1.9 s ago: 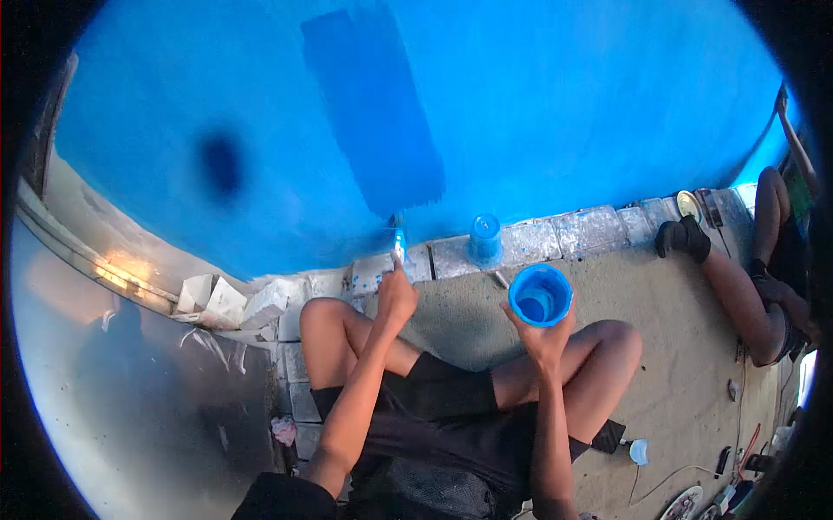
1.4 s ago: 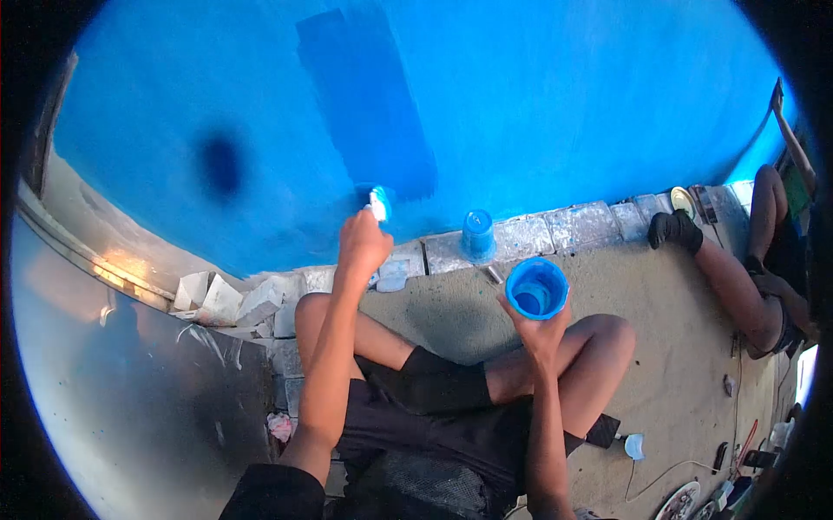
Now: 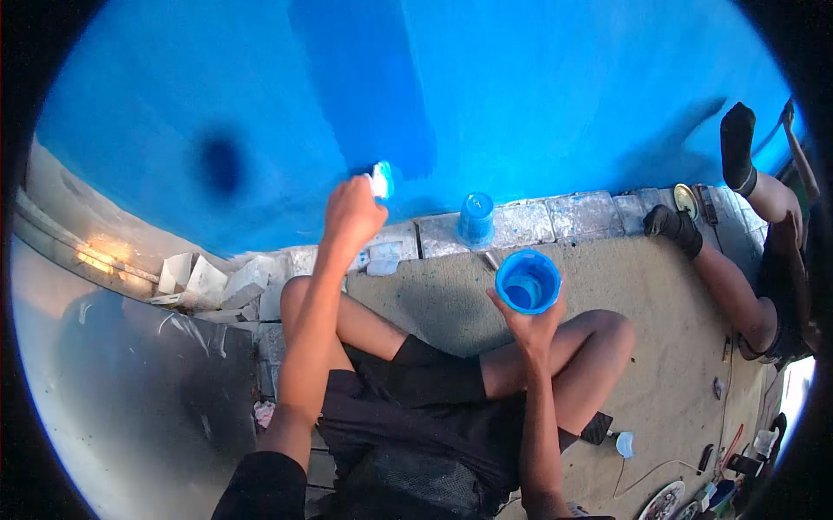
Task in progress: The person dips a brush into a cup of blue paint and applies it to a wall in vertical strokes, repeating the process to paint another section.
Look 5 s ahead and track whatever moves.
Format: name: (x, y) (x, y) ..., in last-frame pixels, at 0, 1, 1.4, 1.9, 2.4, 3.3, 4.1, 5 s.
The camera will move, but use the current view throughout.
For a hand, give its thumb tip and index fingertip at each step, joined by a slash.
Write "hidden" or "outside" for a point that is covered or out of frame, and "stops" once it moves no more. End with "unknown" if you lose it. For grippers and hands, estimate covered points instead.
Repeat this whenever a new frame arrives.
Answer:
white-handled paintbrush: (379, 183) (379, 182) (383, 182) (380, 185) (362, 205) (379, 206) (422, 231) (455, 274)
blue plastic cup of paint: (527, 283) (520, 281) (519, 282) (525, 282) (523, 280) (521, 279) (516, 280) (502, 269)
left hand: (371, 206)/(367, 201) (369, 208)/(365, 201) (374, 206)/(371, 200) (374, 213)/(372, 207) (356, 225)/(355, 215) (370, 219)/(363, 207) (402, 254)/(406, 253) (429, 296)/(437, 279)
right hand: (493, 292)/(535, 267) (485, 290)/(526, 263) (486, 292)/(526, 265) (490, 293)/(529, 266) (488, 290)/(527, 264) (485, 292)/(525, 263) (483, 292)/(522, 264) (486, 275)/(506, 241)

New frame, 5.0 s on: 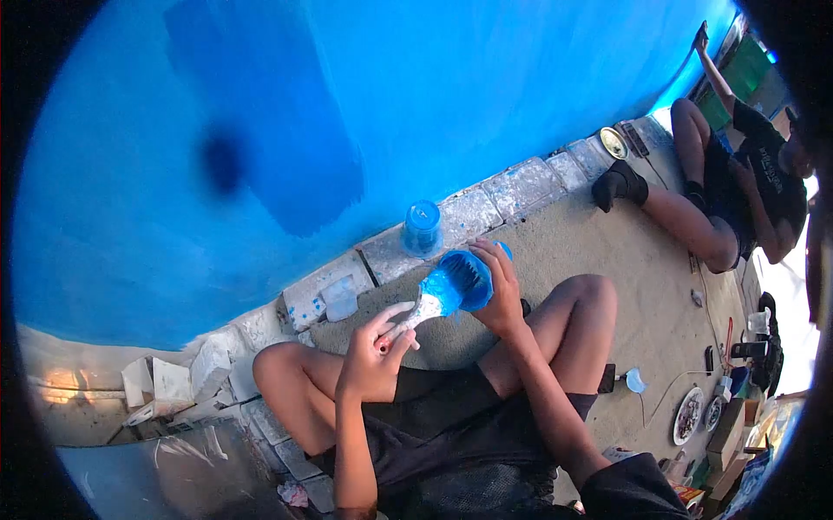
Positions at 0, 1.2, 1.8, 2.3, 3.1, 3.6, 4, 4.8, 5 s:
blue plastic cup of paint: (474, 277) (461, 289) (457, 291) stops
left hand: (414, 333)/(414, 311) (456, 301)/(451, 298) (450, 303)/(446, 303) (437, 309)/(436, 306) (438, 310)/(435, 308) (435, 311)/(432, 308) (437, 311)/(435, 309) (428, 322)/(414, 316) (431, 324)/(414, 323)
right hand: (458, 287)/(471, 248) (451, 303)/(460, 263) (450, 306)/(457, 263) (446, 307)/(462, 259) (445, 307)/(451, 261) stops

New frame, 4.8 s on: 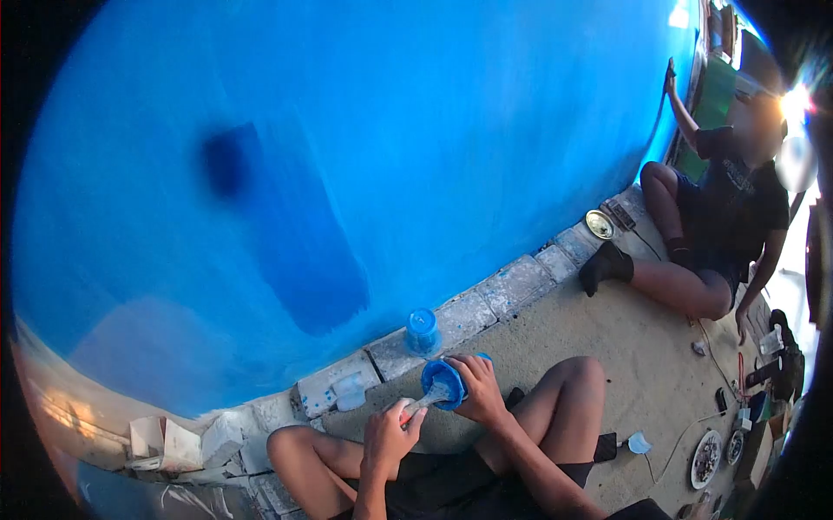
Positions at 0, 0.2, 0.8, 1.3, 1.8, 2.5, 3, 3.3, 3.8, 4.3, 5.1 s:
white-handled paintbrush: (433, 394) (432, 397) (427, 398) (430, 396) (437, 391) (405, 329) (292, 210) (305, 263) (303, 296) (310, 223) (308, 174)
blue plastic cup of paint: (450, 381) (447, 382) (460, 372) (469, 367) (471, 364) (485, 359) stops
left hand: (425, 410)/(413, 406) (428, 412)/(413, 412) (413, 420)/(399, 416) (413, 419)/(404, 419) (424, 409)/(412, 417) (403, 364)/(412, 352) (309, 242)/(323, 237) (315, 296)/(330, 288) (315, 320)/(329, 314) (324, 250)/(336, 247) (325, 243)/(295, 201)
right hand: (443, 400)/(447, 359) (441, 401)/(443, 361) (454, 386)/(462, 349) (458, 381)/(473, 344) (461, 380)/(480, 343) (467, 373)/(491, 342) stops

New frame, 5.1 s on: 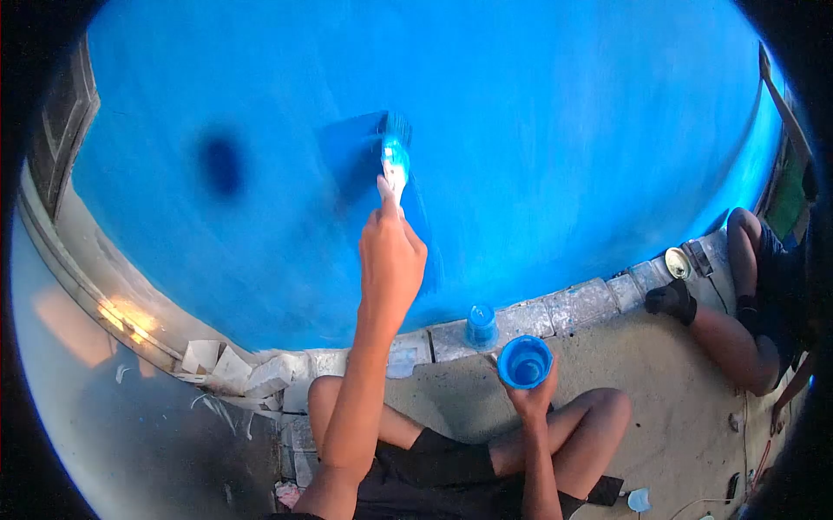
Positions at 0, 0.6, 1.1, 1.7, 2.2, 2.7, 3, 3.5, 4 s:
white-handled paintbrush: (394, 166) (410, 254) (430, 274) (426, 262) (430, 306) (439, 320) (426, 298) (428, 330) (433, 322)
left hand: (400, 223)/(382, 186) (411, 297)/(396, 258) (432, 324)/(416, 286) (430, 312)/(413, 275) (433, 346)/(421, 315) (437, 357)/(428, 327) (428, 340)/(418, 310) (430, 363)/(419, 331) (432, 360)/(421, 327)

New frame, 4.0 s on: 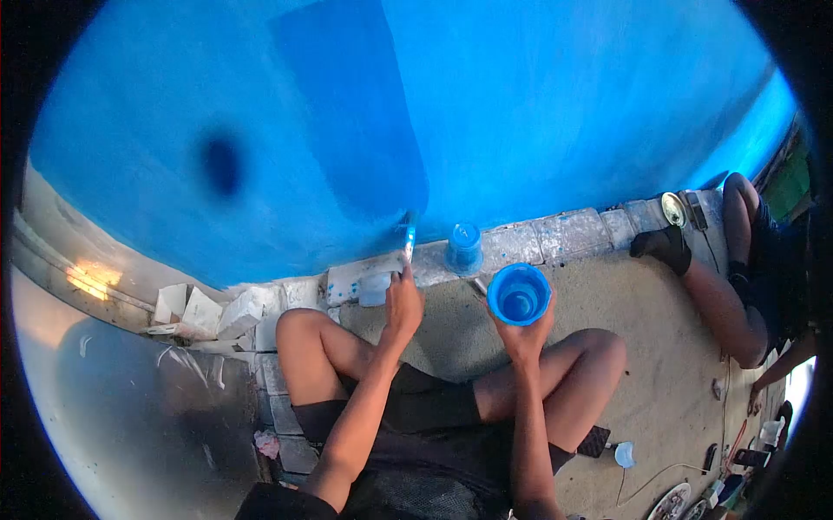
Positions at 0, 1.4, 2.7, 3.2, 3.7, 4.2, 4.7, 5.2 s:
white-handled paintbrush: (410, 243) (416, 232) (401, 222) (368, 213) (386, 223) (338, 133) (359, 201) (386, 194)
left hand: (409, 286)/(397, 249) (412, 281)/(403, 243) (403, 272)/(389, 235) (373, 263)/(355, 224) (388, 270)/(372, 233) (339, 187)/(327, 149) (355, 242)/(345, 205) (386, 247)/(370, 205)

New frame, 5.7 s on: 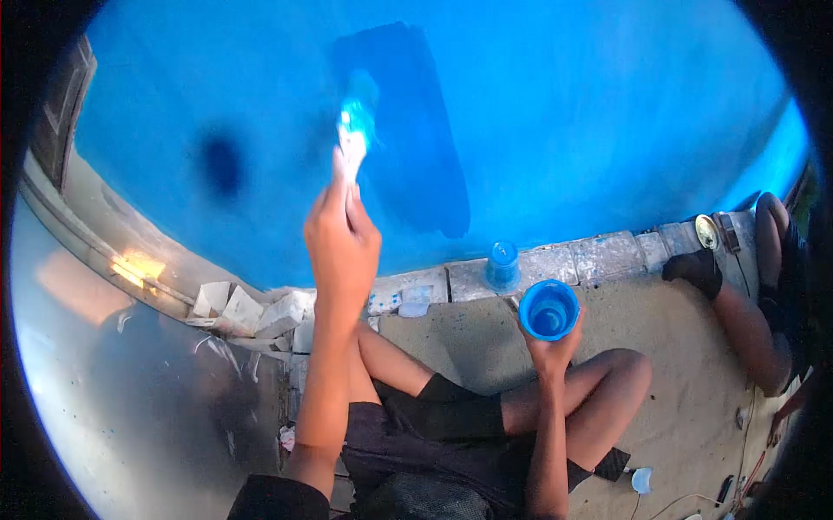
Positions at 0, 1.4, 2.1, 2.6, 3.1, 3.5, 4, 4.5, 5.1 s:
white-handled paintbrush: (353, 139) (399, 237) (409, 235) (422, 168) (368, 196) (374, 196) (357, 201) (358, 181) (313, 98)
left hand: (354, 200)/(341, 153) (389, 267)/(390, 236) (396, 269)/(393, 233) (418, 225)/(405, 185) (361, 242)/(355, 205) (372, 241)/(363, 208) (344, 240)/(339, 208) (351, 218)/(345, 189) (306, 143)/(305, 121)

